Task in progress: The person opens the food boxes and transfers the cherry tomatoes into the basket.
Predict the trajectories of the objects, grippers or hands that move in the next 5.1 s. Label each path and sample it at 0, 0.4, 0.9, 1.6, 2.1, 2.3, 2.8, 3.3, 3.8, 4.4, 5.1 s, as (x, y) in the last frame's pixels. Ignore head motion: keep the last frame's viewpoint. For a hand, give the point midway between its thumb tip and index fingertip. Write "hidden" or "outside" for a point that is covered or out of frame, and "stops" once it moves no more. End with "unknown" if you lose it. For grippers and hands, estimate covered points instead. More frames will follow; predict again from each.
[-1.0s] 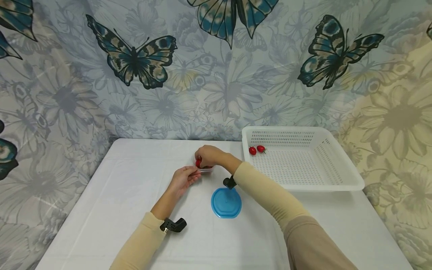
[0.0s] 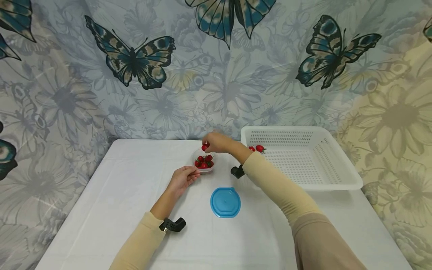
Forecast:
red cherry tomato: (205, 147) (211, 139) (222, 133) (246, 124) (262, 133) (264, 137) (268, 146) (270, 153) stops
right hand: (210, 149) (217, 142) (229, 136) (252, 127) (268, 135) (271, 140) (275, 148) (274, 152) (276, 147) (263, 135) (237, 136)

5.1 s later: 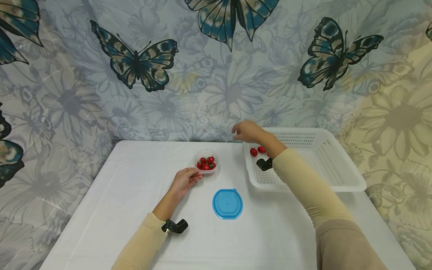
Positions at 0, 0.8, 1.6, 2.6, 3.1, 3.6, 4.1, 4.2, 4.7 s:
red cherry tomato: hidden hidden hidden hidden (211, 158) (217, 145) (234, 138) (238, 138) (255, 143)
right hand: (239, 137) (217, 151) (210, 166) (211, 168) (212, 158) (220, 145) (237, 137) (241, 137) (258, 142)

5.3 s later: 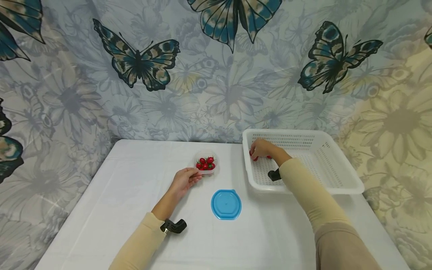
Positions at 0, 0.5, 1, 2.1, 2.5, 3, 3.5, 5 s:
right hand: (259, 157) (258, 162) (260, 152) (231, 140) (219, 147) (213, 156) (214, 162) (213, 158)

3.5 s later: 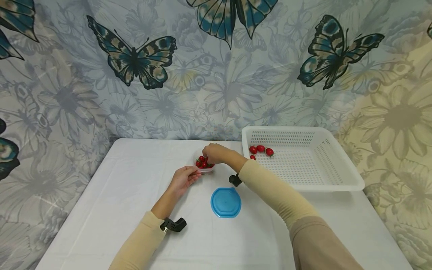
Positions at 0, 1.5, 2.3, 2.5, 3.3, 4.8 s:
red cherry tomato: hidden (206, 154) (208, 149) (212, 147) (239, 135) (258, 157)
right hand: (213, 161) (212, 157) (213, 153) (217, 149) (244, 138) (263, 158)

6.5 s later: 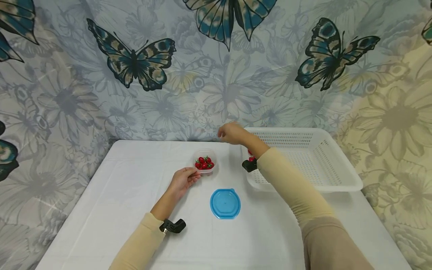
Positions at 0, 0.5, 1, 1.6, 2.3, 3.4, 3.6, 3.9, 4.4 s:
red cherry tomato: (198, 165) (198, 165) (198, 165) hidden hidden (207, 150) (210, 147) (216, 143) (229, 136)
right hand: (225, 139) (208, 151) (203, 161) (202, 167) (204, 168) (211, 154) (214, 151) (220, 146) (233, 140)

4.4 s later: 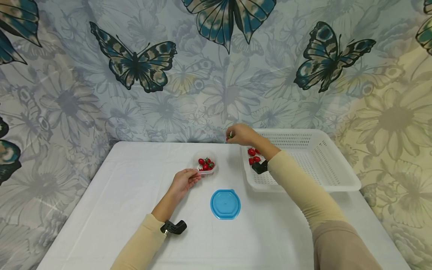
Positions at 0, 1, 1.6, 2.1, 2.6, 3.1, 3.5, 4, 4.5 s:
red cherry tomato: (229, 137) (260, 148) (263, 160) stops
right hand: (233, 141) (265, 149) (269, 159) (267, 157) (256, 143) (237, 136) (222, 141) (212, 149) (207, 156)

